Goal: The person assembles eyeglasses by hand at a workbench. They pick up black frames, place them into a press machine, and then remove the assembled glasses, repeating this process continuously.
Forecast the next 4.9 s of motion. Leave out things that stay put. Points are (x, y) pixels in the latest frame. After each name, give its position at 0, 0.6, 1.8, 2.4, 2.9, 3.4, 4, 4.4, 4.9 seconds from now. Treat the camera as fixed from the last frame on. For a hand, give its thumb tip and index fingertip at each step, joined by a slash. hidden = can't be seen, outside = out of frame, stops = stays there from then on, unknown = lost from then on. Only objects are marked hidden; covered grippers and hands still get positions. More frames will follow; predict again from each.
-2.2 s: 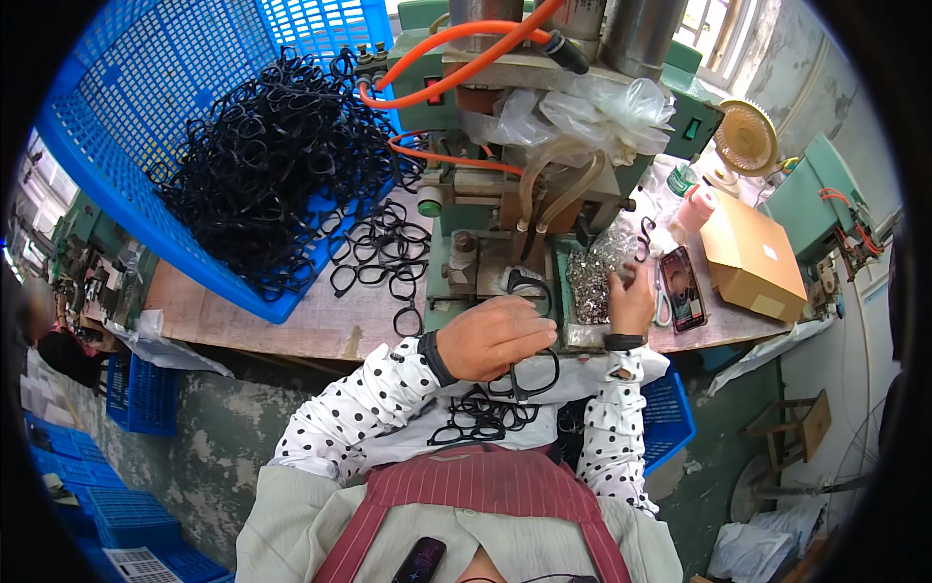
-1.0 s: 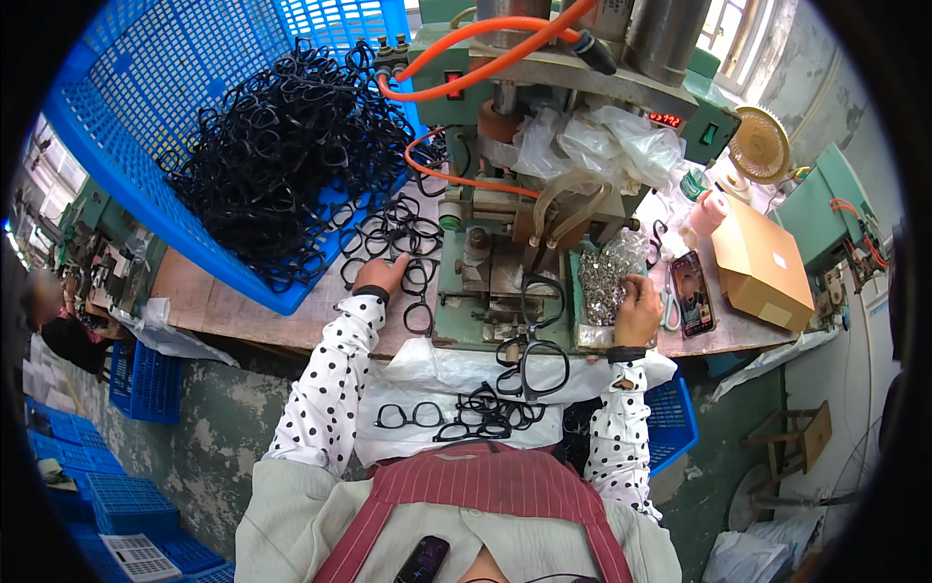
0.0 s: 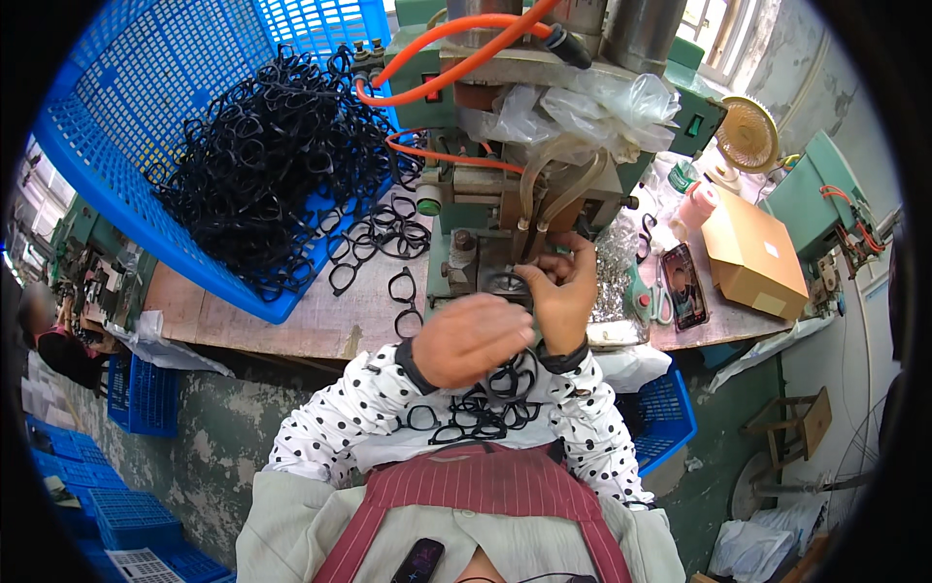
black eyeglass frame: (510, 328) (534, 334) (531, 337) (531, 337) hidden hidden hidden hidden hidden
black eyeglass frame: (406, 305) (406, 305) (442, 268) (518, 342) (533, 336) stops
black eyeglass frame: hidden hidden hidden hidden hidden hidden (401, 262) (407, 255) (510, 327)
left hand: (500, 342)/(528, 328) (520, 348)/(556, 335) (457, 305)/(465, 285) (520, 383)/(545, 364) (524, 357)/(556, 337) (415, 242)/(419, 219) (398, 272)/(397, 261) (415, 260)/(412, 262) (512, 347)/(526, 326)
right hand: (524, 267)/(554, 238) (606, 288)/(613, 286) (566, 277)/(566, 261) (525, 268)/(557, 236) (604, 297)/(613, 288) (615, 281)/(617, 278) (603, 284)/(605, 276) (541, 287)/(546, 268) (539, 267)/(567, 235)

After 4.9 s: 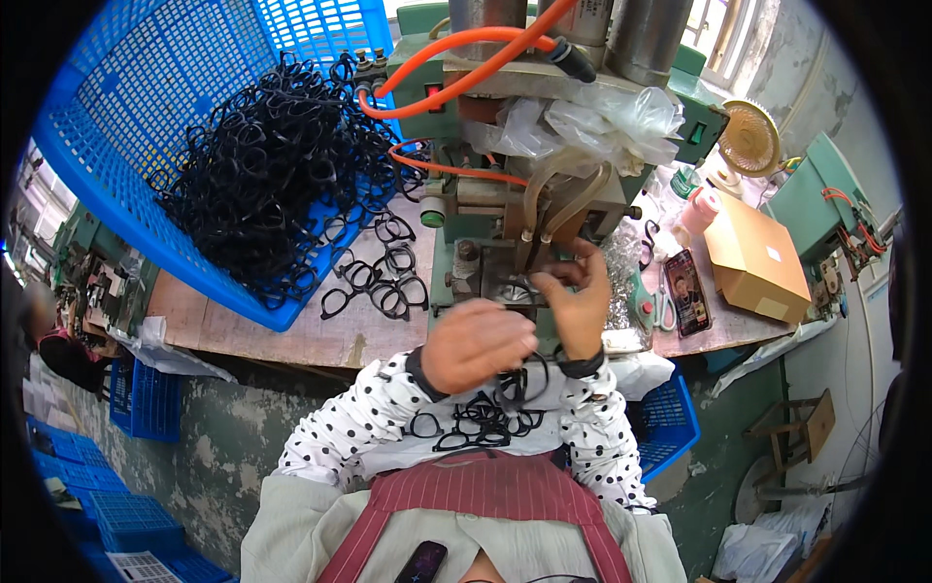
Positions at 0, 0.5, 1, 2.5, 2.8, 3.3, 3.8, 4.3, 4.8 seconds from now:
black eyeglass frame: (513, 335) (538, 346) (541, 350) hidden hidden hidden hidden hidden hidden
black eyeglass frame: hidden hidden (394, 196) (536, 355) stops
black eyeglass frame: hidden hidden hidden hidden hidden hidden (380, 240) (459, 285) (515, 347)
left hand: (516, 356)/(529, 336) (534, 367)/(553, 342) (408, 220)/(408, 206) (524, 370)/(558, 361) (517, 368)/(558, 349) (427, 250)/(419, 235) (390, 241)/(384, 241) (475, 318)/(485, 296) (528, 377)/(549, 362)
right hand: (542, 276)/(569, 244) (601, 301)/(609, 297) (616, 291)/(617, 286) (565, 273)/(588, 247) (613, 306)/(621, 291) (623, 290)/(623, 287) (620, 292)/(621, 287) (566, 289)/(568, 273) (525, 275)/(558, 244)

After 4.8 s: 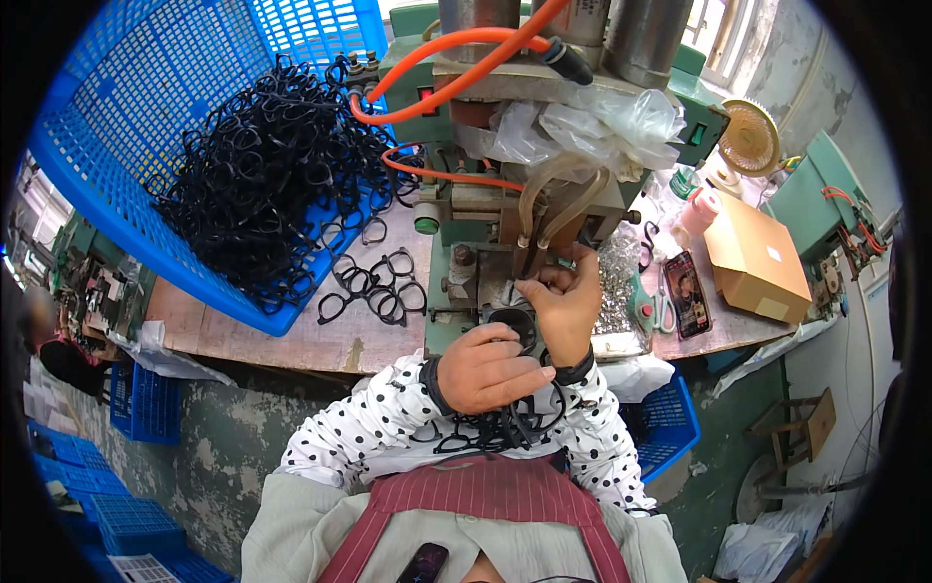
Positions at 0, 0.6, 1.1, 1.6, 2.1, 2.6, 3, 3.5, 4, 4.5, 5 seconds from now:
black eyeglass frame: (513, 351) (538, 351) (537, 352) (537, 352) (537, 352) hidden hidden hidden hidden hidden hidden
black eyeglass frame: (376, 294) (376, 294) (377, 299) (394, 271) (504, 315) (532, 356) (536, 350) stops
black eyeglass frame: (347, 297) (347, 297) (347, 297) (347, 297) (347, 297) (347, 297) (347, 297) (347, 297) (353, 262) (494, 305) (515, 336)
left hand: (526, 382)/(547, 368) (529, 372)/(559, 356) (382, 303)/(393, 293) (393, 277)/(396, 262) (526, 361)/(549, 338) (528, 380)/(555, 368) (522, 373)/(557, 355) (414, 304)/(413, 291) (361, 281)/(355, 273) (512, 349)/(536, 337) (517, 372)/(542, 359)
right hand: (522, 279)/(556, 247) (608, 309)/(615, 301) (619, 295)/(622, 291) (595, 285)/(595, 278) (532, 298)/(542, 277) (547, 276)/(574, 250) (608, 310)/(615, 301) (614, 296)/(618, 294) (624, 292)/(626, 292) (613, 298)/(614, 292) (541, 291)/(560, 268)

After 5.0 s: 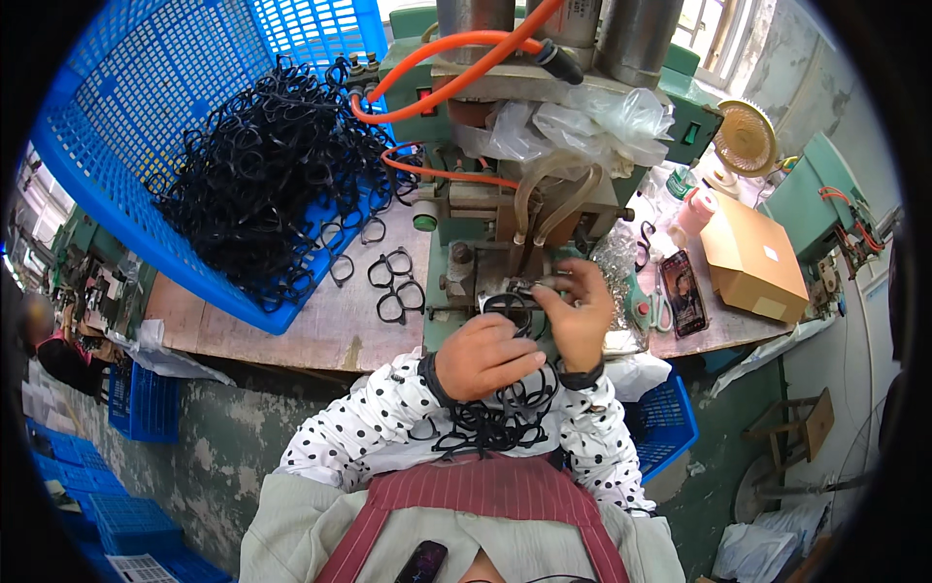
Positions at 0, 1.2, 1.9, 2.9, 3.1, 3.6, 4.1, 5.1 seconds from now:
black eyeglass frame: (513, 332) (516, 338) (532, 348) (532, 348) (532, 348) hidden hidden hidden
black eyeglass frame: (400, 302) (400, 302) (400, 302) (403, 271) (507, 313) (499, 374) (430, 232) (531, 348)
left hand: (515, 369)/(539, 356) (507, 357)/(538, 340) (513, 374)/(539, 351) (432, 299)/(436, 287) (512, 342)/(533, 330) (501, 356)/(514, 332) (445, 251)/(456, 228) (475, 328)/(483, 307)
right hand: (538, 290)/(557, 266) (541, 273)/(565, 250) (613, 294)/(616, 291) (612, 293)/(612, 286) (583, 287)/(586, 280) (524, 287)/(544, 260) (516, 279)/(549, 243) (620, 296)/(621, 293)

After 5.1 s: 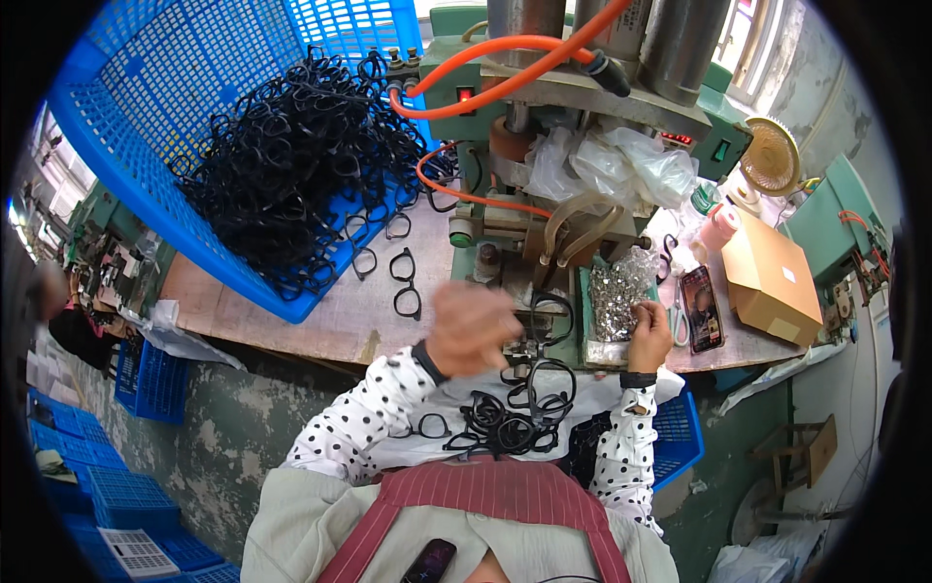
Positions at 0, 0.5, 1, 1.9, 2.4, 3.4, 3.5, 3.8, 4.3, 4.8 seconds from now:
black eyeglass frame: (405, 284) (409, 262) (467, 303) (554, 351) stops
tangled bunch of black eyeglass frames: hidden hidden hidden hidden (328, 169) (335, 168) (352, 176) (436, 213) (401, 255) (401, 255)
left hand: (496, 330)/(506, 309) (412, 272)/(406, 259) (473, 320)/(474, 313) (539, 368)/(574, 357) (510, 351)/(532, 324) (364, 189)/(359, 163) (380, 192)/(377, 165) (447, 235)/(455, 215) (295, 125)/(271, 127) (399, 184)/(405, 147)
right hand: (639, 307)/(640, 304) (636, 308)/(638, 302) (579, 298)/(581, 284) (632, 294)/(647, 282) (638, 306)/(643, 307) (650, 308)/(652, 306) (651, 307)/(653, 305) (649, 302)/(651, 300) (647, 312)/(650, 308) (645, 303)/(645, 299)

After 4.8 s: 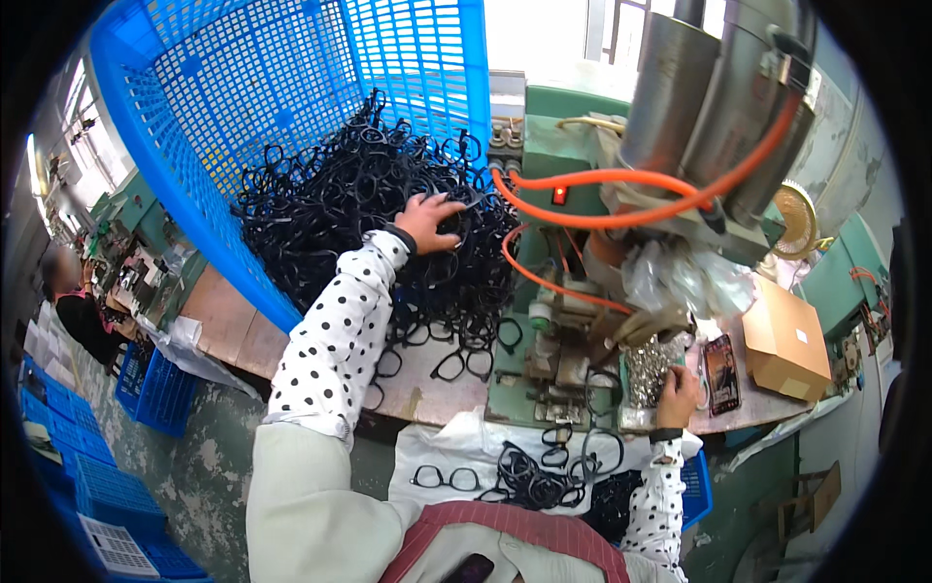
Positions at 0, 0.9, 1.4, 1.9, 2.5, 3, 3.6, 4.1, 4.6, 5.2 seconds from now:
black eyeglass frame: hidden hidden (443, 363) (473, 357) (548, 303) (608, 421) (604, 425) stops
black eyeglass frame: hidden hidden hidden hidden hidden hidden hidden (403, 309) (425, 296) (558, 380)
left hand: (453, 243)/(461, 206) (401, 383)/(400, 371) (430, 367)/(436, 363) (471, 356)/(473, 352) (532, 308)/(533, 296) (585, 432)/(617, 423) (577, 431)/(606, 417) (407, 317)/(410, 309) (425, 296)/(428, 301) (554, 418)/(583, 407)
right hand: (672, 373)/(673, 370) (671, 369)/(673, 366) (659, 376)/(661, 368) (633, 363)/(636, 354) (592, 358)/(621, 341) (669, 357)/(682, 347) (668, 375)/(668, 377) (665, 376)/(667, 369) (631, 374)/(634, 365) (590, 362)/(621, 331)

